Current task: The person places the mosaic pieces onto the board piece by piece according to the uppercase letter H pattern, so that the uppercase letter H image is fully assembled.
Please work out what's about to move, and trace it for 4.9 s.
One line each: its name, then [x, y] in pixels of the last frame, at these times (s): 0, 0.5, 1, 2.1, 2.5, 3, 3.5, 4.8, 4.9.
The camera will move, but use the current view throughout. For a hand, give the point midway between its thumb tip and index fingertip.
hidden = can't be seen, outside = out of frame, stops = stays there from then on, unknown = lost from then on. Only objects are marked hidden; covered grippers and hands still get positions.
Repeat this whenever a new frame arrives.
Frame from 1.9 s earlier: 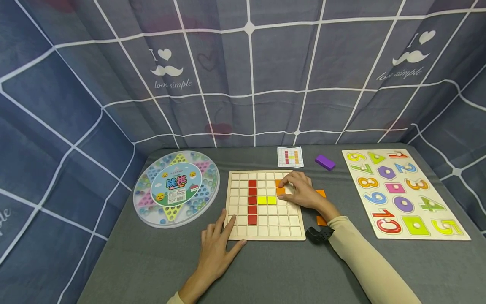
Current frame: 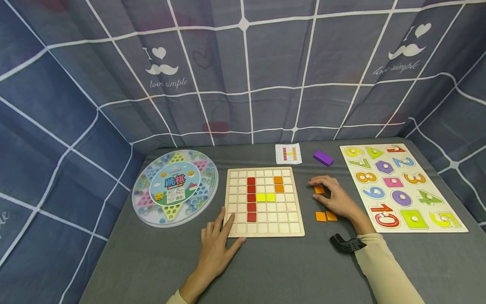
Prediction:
orange square tile: [319, 190] [319, 190] [319, 189] [318, 190] [313, 191] [283, 196] stops
right hand: [311, 191] [313, 191] [312, 191] [313, 191] [309, 191] [278, 198] stops

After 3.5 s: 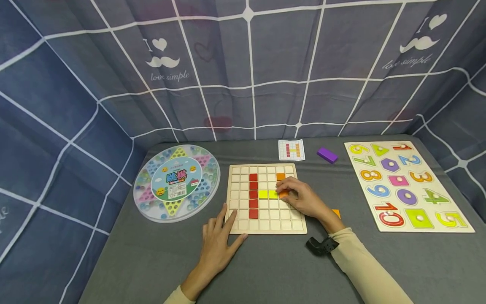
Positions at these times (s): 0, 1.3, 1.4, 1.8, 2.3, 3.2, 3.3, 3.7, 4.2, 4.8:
orange square tile: [323, 215] [323, 215] [323, 215] [323, 215] [323, 215] [324, 214] [324, 214] [324, 214] [319, 211] [287, 203]
right hand: [278, 197] [279, 195] [279, 195] [282, 194] [309, 204] [321, 218] [321, 218] [321, 218] [315, 215] [285, 208]

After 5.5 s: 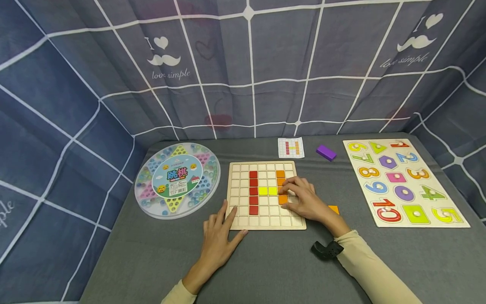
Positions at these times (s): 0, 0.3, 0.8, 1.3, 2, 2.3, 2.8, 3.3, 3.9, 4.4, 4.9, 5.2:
orange square tile: [334, 209] [334, 209] [334, 209] [334, 209] [334, 209] [334, 209] [332, 210] [327, 208] [327, 208] [308, 201] [284, 208] [285, 208]
right hand: [279, 202] [279, 201] [280, 203] [283, 202] [320, 205] [323, 209] [328, 211] [325, 209] [324, 208] [305, 203] [280, 211] [280, 212]

